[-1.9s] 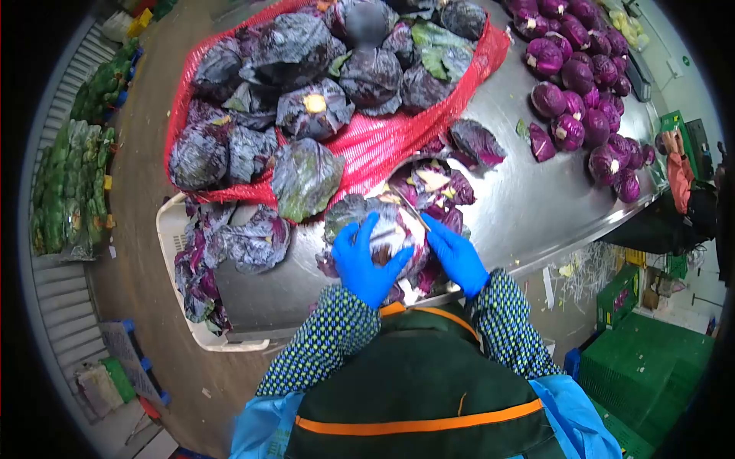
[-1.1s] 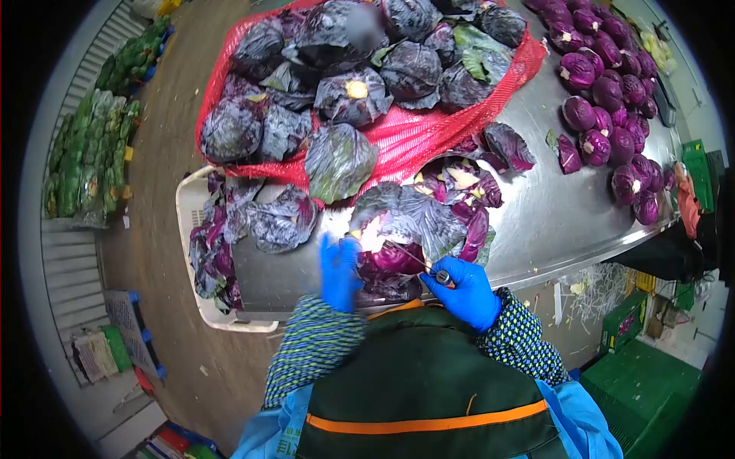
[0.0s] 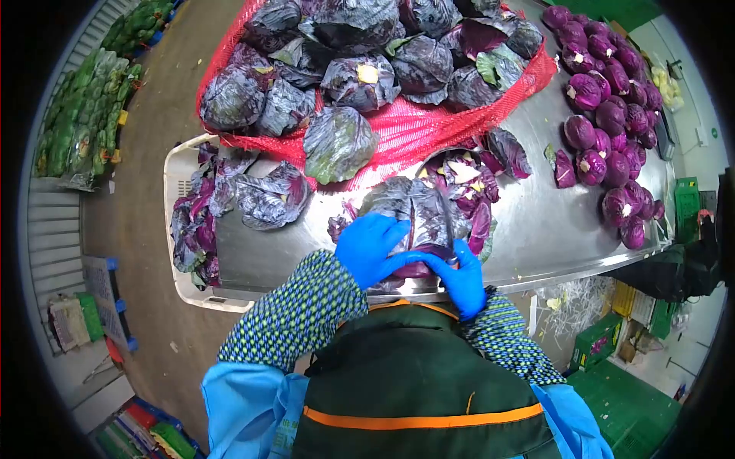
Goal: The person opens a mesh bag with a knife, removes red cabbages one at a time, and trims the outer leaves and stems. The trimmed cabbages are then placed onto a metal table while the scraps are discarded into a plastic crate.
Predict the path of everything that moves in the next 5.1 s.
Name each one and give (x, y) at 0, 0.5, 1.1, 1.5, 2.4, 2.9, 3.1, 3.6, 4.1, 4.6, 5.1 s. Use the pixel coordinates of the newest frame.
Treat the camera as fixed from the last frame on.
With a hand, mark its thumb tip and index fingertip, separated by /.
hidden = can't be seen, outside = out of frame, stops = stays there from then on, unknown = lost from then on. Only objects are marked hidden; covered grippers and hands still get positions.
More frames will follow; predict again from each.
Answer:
knife with red handle: (450, 235) (428, 230) (399, 222) (394, 224) (459, 222) (475, 220) (506, 200) (505, 199) (465, 222) (404, 229) hidden
red cabbage: (408, 247) (391, 250) (381, 242) (380, 236) (412, 242) (405, 255) (378, 239) (316, 254) (368, 238) (393, 230) (396, 233)
left hand: (409, 248)/(404, 219) (394, 269)/(361, 219) (392, 272)/(353, 211) (393, 262)/(357, 208) (405, 258)/(395, 214) (339, 236)/(384, 233) (383, 279)/(342, 213) (291, 276)/(321, 207) (366, 263)/(339, 206) (412, 263)/(369, 197) (417, 269)/(374, 205)
right hand: (425, 261)/(432, 252) (439, 227)/(437, 218) (425, 259)/(416, 229) (418, 253)/(406, 226) (443, 255)/(430, 214) (451, 284)/(436, 216) (439, 243)/(468, 179) (499, 161)/(489, 153) (449, 240)/(450, 216) (431, 269)/(424, 238) (435, 226)/(462, 188)

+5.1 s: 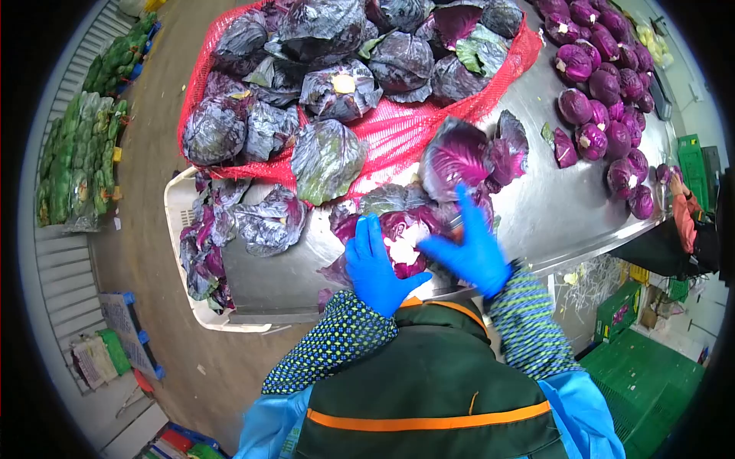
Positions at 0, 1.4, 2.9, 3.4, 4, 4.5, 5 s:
knife with red handle: hidden (453, 216) (419, 142) (583, 257) (611, 160) (542, 182) (436, 215)
red cabbage: (396, 244) (380, 268) (285, 304) (598, 216) (607, 133) hidden hidden
red cabbage with greenish outer leaf: (326, 161) (326, 161) (326, 161) (326, 161) (326, 161) (323, 160) (362, 233)
pile of loose cabbage leaves: (454, 184) (454, 184) (454, 184) (479, 177) (324, 244) (199, 242) (199, 242)
left hand: (422, 276)/(370, 220) (384, 280)/(350, 238) (229, 311)/(271, 249) (533, 241)/(559, 197) (392, 277)/(393, 228) (227, 219)/(227, 199) (379, 261)/(351, 210)
right hand: (434, 233)/(458, 190) (435, 238)/(437, 235) (420, 187)/(423, 152) (615, 234)/(605, 212) (622, 129)/(615, 119) (331, 130)/(346, 126) (414, 223)/(419, 215)

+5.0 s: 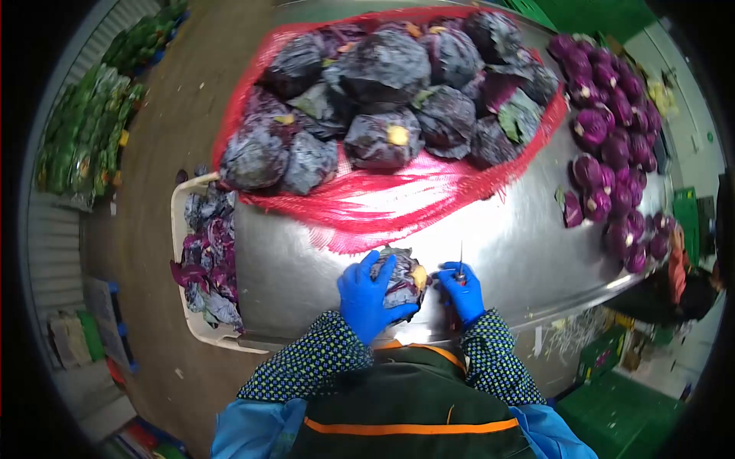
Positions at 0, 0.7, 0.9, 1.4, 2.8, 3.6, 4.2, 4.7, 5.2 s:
knife with red handle: (461, 269) (445, 277) (470, 272) (454, 300) (451, 278) (442, 270) (469, 237) (484, 280) (502, 264)
red cabbage with greenish outer leaf: (396, 281) (428, 280) (415, 283) (420, 291) (425, 283) (423, 273) (424, 307) (420, 304) (370, 284)
left hand: (410, 309)/(391, 260) (444, 303)/(423, 253) (406, 299)/(390, 262) (426, 321)/(396, 276) (412, 311)/(404, 284) (439, 297)/(422, 245) (432, 343)/(413, 270) (428, 342)/(397, 271) (354, 299)/(390, 265)
right hand: (441, 275)/(444, 267) (453, 300)/(460, 296) (447, 298)/(460, 273) (443, 307)/(445, 285) (435, 296)/(450, 264) (453, 304)/(452, 281) (460, 256)/(462, 243) (474, 273)/(474, 269) (481, 283)/(475, 244)

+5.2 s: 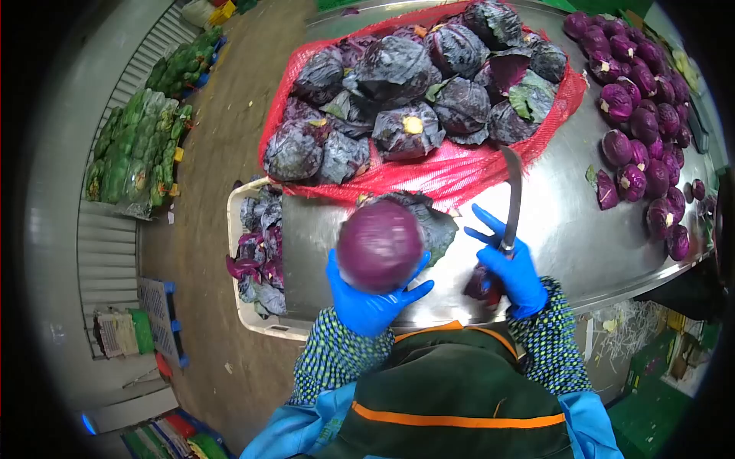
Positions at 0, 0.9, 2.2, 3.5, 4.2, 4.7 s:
knife with red handle: (509, 229) (657, 188) (522, 299) (528, 245) (504, 266) (507, 273)
red cabbage with greenish outer leaf: (379, 246) (649, 173) hidden hidden hidden hidden
red cabbage: (293, 150) (297, 156) (445, 271) (453, 258) (469, 280) (480, 281)
left hand: (357, 251)/(399, 231) (305, 138)/(273, 133) (454, 305)/(433, 243) (458, 271)/(437, 231) (401, 273)/(396, 253) (488, 307)/(461, 248)
right hand: (486, 247)/(483, 213) (661, 173)/(654, 159) (518, 247)/(518, 237) (518, 270)/(522, 249) (482, 302)/(496, 268) (511, 274)/(514, 255)

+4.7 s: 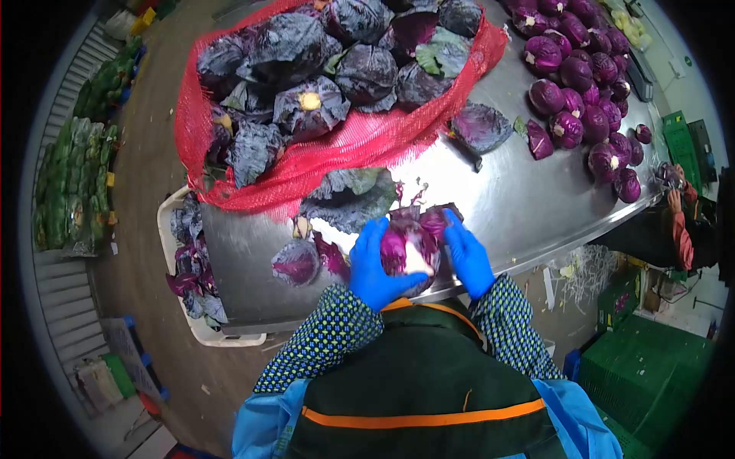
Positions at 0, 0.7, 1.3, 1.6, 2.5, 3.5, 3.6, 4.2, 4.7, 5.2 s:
knife with red handle: (434, 240) (441, 249) (478, 204) (456, 226) (452, 210) (430, 244) (431, 239) (473, 182) (426, 239) (466, 223)
left hand: (421, 279)/(379, 222) (385, 262)/(371, 232) (354, 235)/(355, 233) (368, 244)/(371, 246) (409, 278)/(398, 217) (432, 286)/(398, 230) (432, 286)/(396, 231) (404, 290)/(376, 240) (393, 271)/(393, 224) (389, 271)/(390, 241)
right hand: (441, 240)/(441, 219) (423, 259)/(432, 224) (461, 209)/(462, 203) (426, 227)/(438, 195) (439, 212)/(440, 200) (441, 268)/(442, 240) (441, 262)/(443, 238) (449, 182)/(451, 180) (429, 252)/(426, 227) (447, 236)/(450, 223)

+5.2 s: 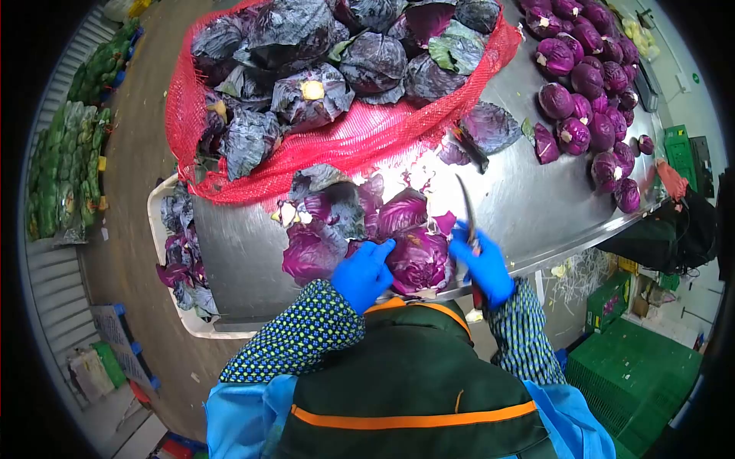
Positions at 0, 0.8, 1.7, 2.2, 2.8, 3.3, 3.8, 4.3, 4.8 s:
knife with red handle: (472, 229) (464, 213) (427, 252) (416, 240) (366, 251) (399, 211) (449, 245) (436, 234) (422, 238)
red cabbage: (418, 260) (398, 267) (385, 273) (373, 266) (354, 262) (347, 265) (398, 257) (393, 256) (385, 256)
left hand: (390, 274)/(393, 244) (392, 296)/(384, 245) (375, 270)/(353, 255) (337, 267)/(316, 231) (373, 277)/(325, 229) (360, 297)/(317, 239) (368, 266)/(363, 228) (373, 277)/(373, 222) (335, 190)/(322, 169)
right hand: (452, 242)/(455, 227) (450, 222)/(445, 204) (409, 283)/(410, 250) (403, 258)/(402, 237) (403, 279)/(388, 253) (388, 223)/(401, 212) (424, 262)/(415, 234) (411, 275)/(415, 224) (401, 277)/(415, 234)

